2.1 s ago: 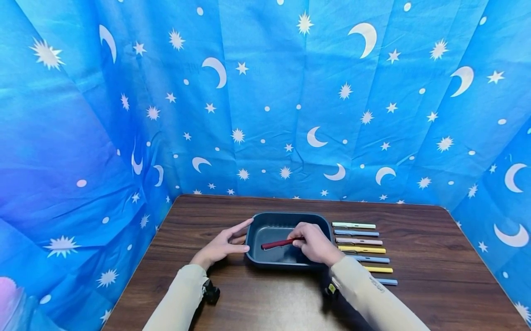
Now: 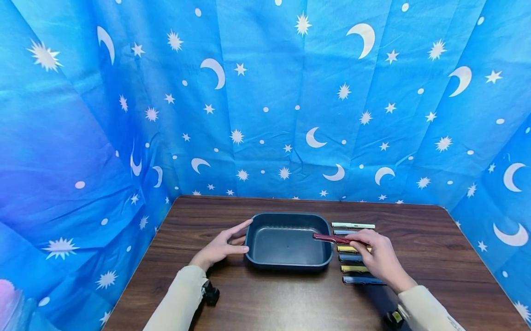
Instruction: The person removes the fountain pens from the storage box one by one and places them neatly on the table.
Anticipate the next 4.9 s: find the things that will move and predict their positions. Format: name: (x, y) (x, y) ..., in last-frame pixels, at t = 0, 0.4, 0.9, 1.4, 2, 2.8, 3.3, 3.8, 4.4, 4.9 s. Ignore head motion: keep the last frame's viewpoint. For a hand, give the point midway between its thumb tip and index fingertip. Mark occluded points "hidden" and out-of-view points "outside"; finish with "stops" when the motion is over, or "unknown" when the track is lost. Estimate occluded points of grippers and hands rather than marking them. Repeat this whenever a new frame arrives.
dark red fountain pen: (338, 240) (352, 247) (360, 257) (366, 276) (370, 292) (372, 297) (373, 294) stops
right hand: (334, 238) (348, 246) (358, 256) (366, 275) (369, 288) stops

